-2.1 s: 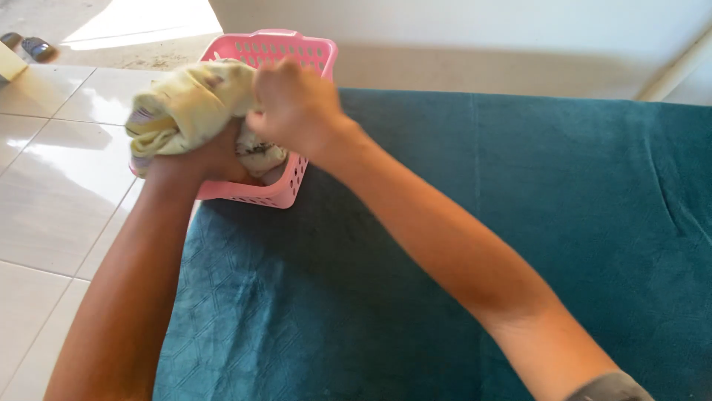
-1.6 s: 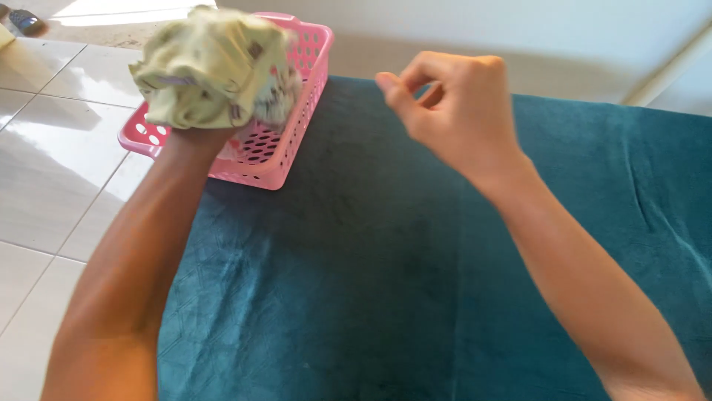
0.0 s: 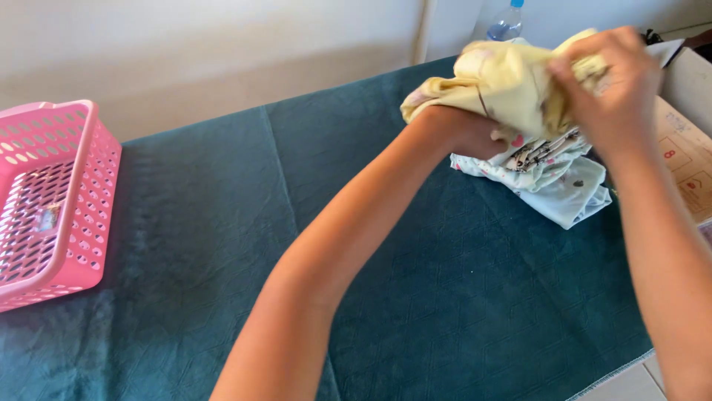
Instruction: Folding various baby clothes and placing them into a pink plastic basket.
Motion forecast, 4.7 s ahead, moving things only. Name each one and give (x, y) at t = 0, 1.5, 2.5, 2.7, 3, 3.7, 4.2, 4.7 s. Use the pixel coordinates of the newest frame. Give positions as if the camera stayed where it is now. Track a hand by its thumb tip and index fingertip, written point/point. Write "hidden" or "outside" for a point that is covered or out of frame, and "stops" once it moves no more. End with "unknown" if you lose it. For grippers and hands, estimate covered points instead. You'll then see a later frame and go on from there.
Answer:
yellow bunny-print baby shirt: (512, 84) (203, 213) outside (279, 335) (303, 270) (301, 247) stops
bundle of pastel baby clothes: (545, 167) (476, 122) stops
left hand: (516, 142)/(514, 119) (94, 190)/(149, 212) outside (31, 392)/(34, 294) (173, 232)/(171, 236) (194, 161)/(164, 178) (169, 161)/(167, 163) (178, 164)/(172, 174)
right hand: (557, 77)/(573, 61) (326, 189)/(331, 123) unknown

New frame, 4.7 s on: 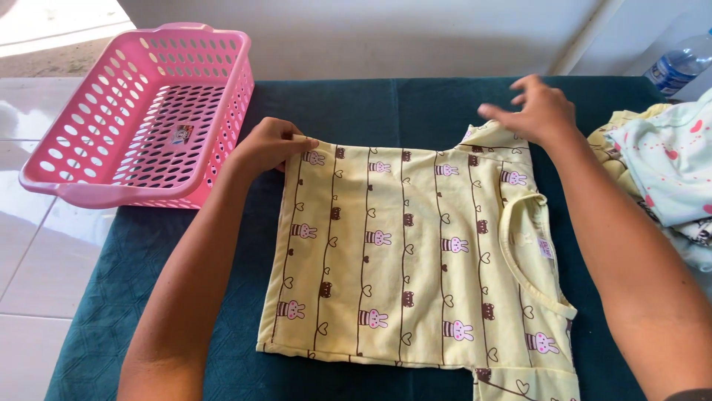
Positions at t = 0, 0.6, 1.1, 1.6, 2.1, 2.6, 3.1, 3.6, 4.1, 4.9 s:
yellow bunny-print baby shirt: (408, 256) (398, 249) (399, 260) (395, 254) (401, 256) (397, 253) (396, 257) (397, 275) (401, 264) (396, 264)
left hand: (314, 140)/(303, 146) (287, 136)/(280, 140) (332, 364)/(326, 310) (285, 384)/(289, 368) (276, 374)/(278, 361) (273, 374)/(274, 361) (265, 373)/(271, 354) (270, 362)/(258, 358) (346, 202)/(332, 165) (346, 200)/(328, 163)
right hand: (485, 113)/(513, 99) (439, 99)/(442, 94) (487, 302)/(482, 250) outside (549, 400)/(538, 386) outside/(539, 391) unknown

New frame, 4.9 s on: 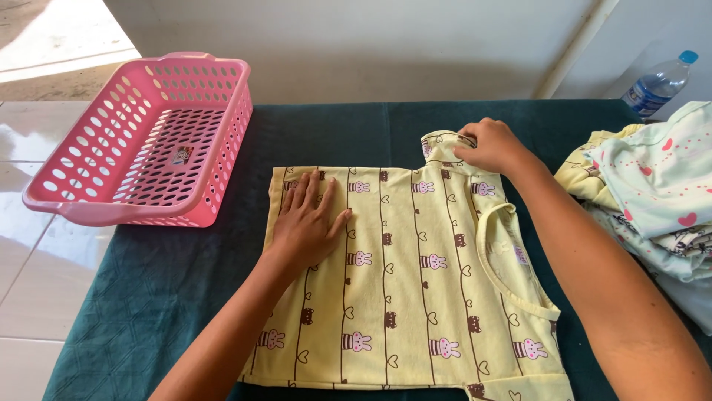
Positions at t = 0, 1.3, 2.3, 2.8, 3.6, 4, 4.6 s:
yellow bunny-print baby shirt: (395, 273) (394, 272) (391, 277) (397, 272) (398, 271) (400, 273) (408, 265)
left hand: (347, 211)/(330, 177) (341, 211)/(316, 175) outside/(290, 349) (380, 190)/(380, 186) (414, 195)/(428, 169) (416, 194)/(428, 166) (432, 132)/(426, 135)
right hand: (455, 151)/(461, 133) (436, 173)/(439, 144) outside (452, 145)/(442, 132) (436, 128)/(440, 127) (465, 127)/(478, 125) (485, 131)/(491, 132)

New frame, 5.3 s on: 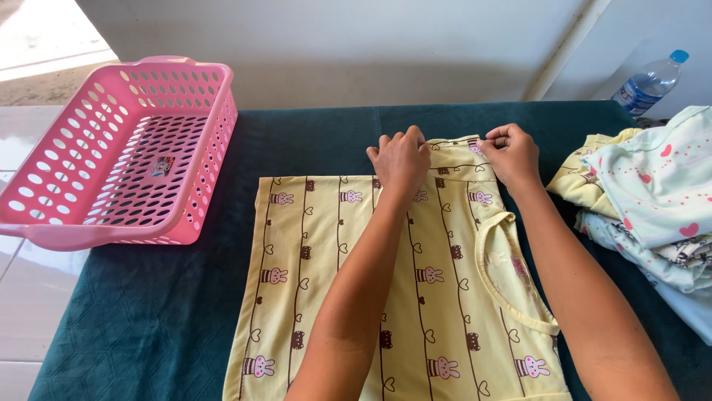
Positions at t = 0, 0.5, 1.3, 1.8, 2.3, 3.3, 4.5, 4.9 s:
yellow bunny-print baby shirt: (398, 284) (396, 286) (377, 310) (383, 300) (379, 300) (381, 269) stops
left hand: (425, 147)/(420, 147) (436, 162)/(436, 149) (290, 393)/(283, 323) outside outside/(234, 396) (255, 303)/(257, 305) (334, 351)/(324, 292) (271, 341)/(247, 286)
right hand: (479, 141)/(489, 139) (462, 167)/(462, 141) outside/(464, 375) outside outside (479, 243)/(472, 239) (417, 375)/(414, 310) (456, 373)/(458, 306)

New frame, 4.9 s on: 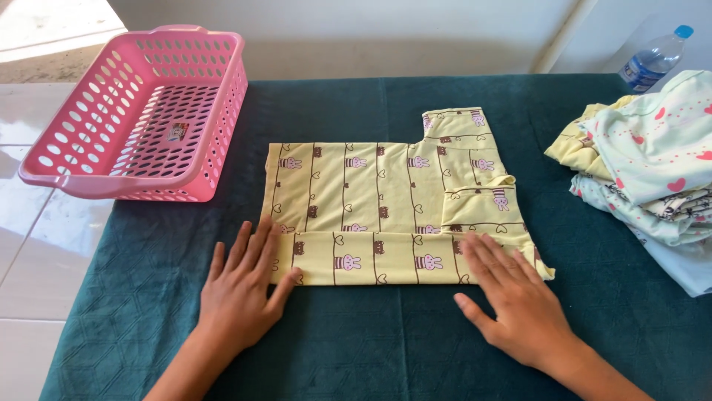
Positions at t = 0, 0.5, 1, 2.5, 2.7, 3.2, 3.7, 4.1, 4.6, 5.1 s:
yellow bunny-print baby shirt: (395, 214) (391, 213) (391, 213) (384, 227) (385, 228) (387, 228) stops
left hand: (294, 272)/(273, 225) (332, 276)/(338, 231) (314, 213)/(318, 191) (281, 214)/(287, 198) (287, 219)/(283, 208) (356, 214)/(353, 173) (293, 192)/(271, 161) (280, 186)/(272, 181) (263, 181)/(256, 171) (266, 177)/(253, 165)
right hand: (458, 301)/(462, 244) (473, 253)/(464, 209) (488, 163)/(481, 157) (472, 251)/(462, 233) (473, 244)/(464, 228) (445, 215)/(456, 169) (450, 223)/(470, 175) stops

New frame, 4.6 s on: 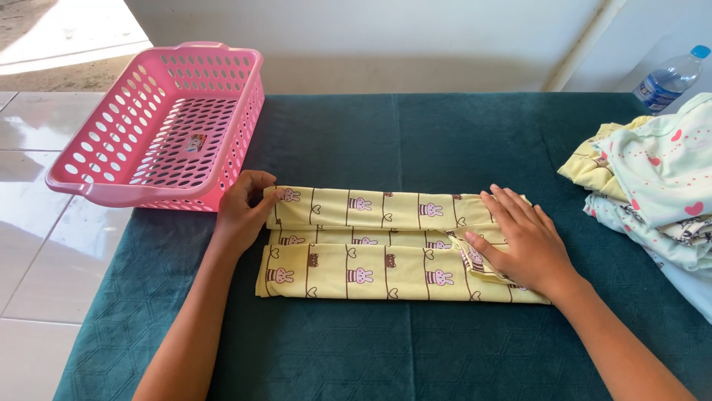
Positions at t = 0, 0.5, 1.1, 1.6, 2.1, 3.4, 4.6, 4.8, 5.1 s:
left hand: (280, 192)/(272, 181) (283, 188)/(271, 176) (362, 238)/(338, 195) (420, 223)/(416, 187) (334, 217)/(325, 183) (381, 259)/(373, 214) (337, 225)/(331, 192) stops
right hand: (467, 239)/(484, 194) (468, 240)/(484, 195) (469, 239)/(485, 194) (442, 227)/(451, 189) (442, 231)/(450, 194) (433, 244)/(447, 196) (429, 260)/(421, 241) stops

